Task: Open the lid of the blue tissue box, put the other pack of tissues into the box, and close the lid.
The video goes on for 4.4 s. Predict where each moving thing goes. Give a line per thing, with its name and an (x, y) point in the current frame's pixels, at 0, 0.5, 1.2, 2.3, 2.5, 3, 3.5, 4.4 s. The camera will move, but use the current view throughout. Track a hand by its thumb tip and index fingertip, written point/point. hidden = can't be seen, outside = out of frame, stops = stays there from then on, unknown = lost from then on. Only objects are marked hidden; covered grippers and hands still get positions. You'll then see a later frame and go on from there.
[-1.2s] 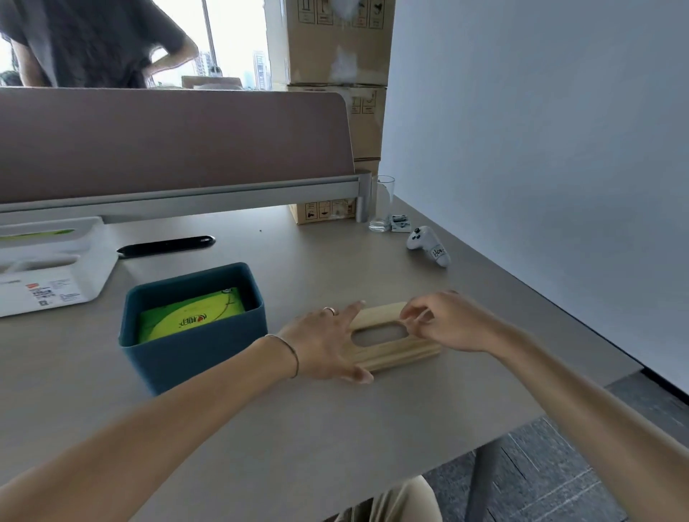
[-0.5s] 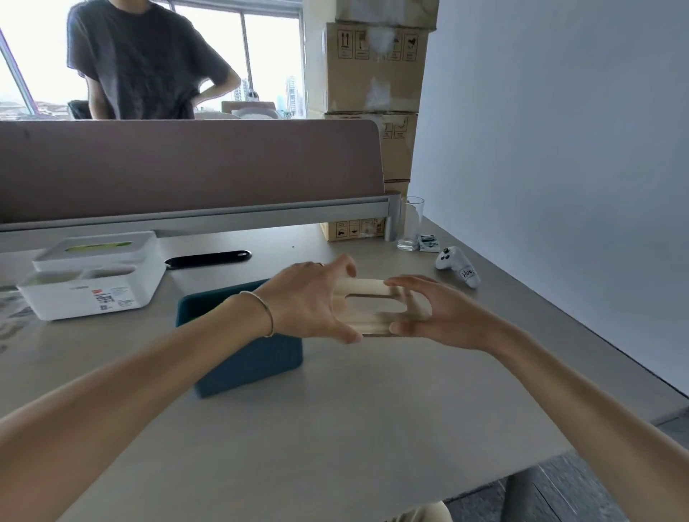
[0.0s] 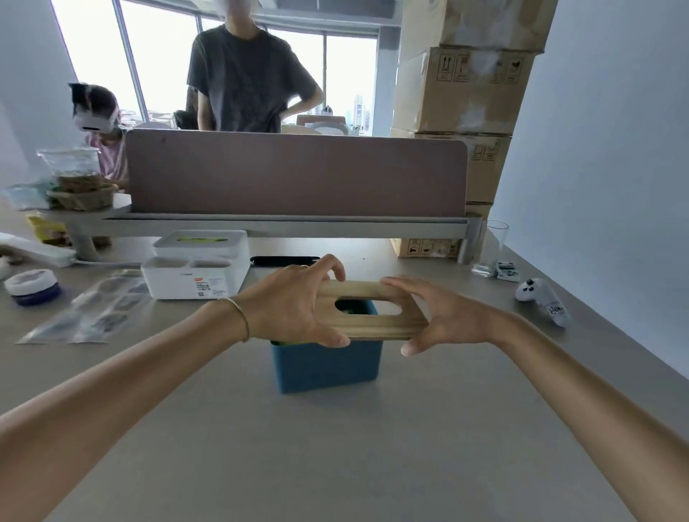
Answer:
wooden slotted lid: (368, 310) (327, 312) (325, 312) (321, 305) (321, 305) (318, 307) (318, 308) (302, 255)
blue tissue box: (327, 356) (327, 356) (327, 356) (327, 356) (327, 356) (327, 356) (318, 348) (300, 285)
left hand: (351, 343)/(345, 281) (304, 346)/(309, 277) (299, 344)/(305, 281) (291, 315)/(274, 283) (292, 323)/(280, 289) (281, 321)/(265, 296) (271, 323)/(282, 298) (283, 264)/(278, 249)
right hand: (401, 354)/(380, 279) (358, 349)/(338, 277) (356, 346)/(335, 283) (355, 314)/(358, 281) (358, 315)/(351, 288) (366, 312)/(357, 299) (364, 309)/(354, 288) (305, 278)/(323, 250)

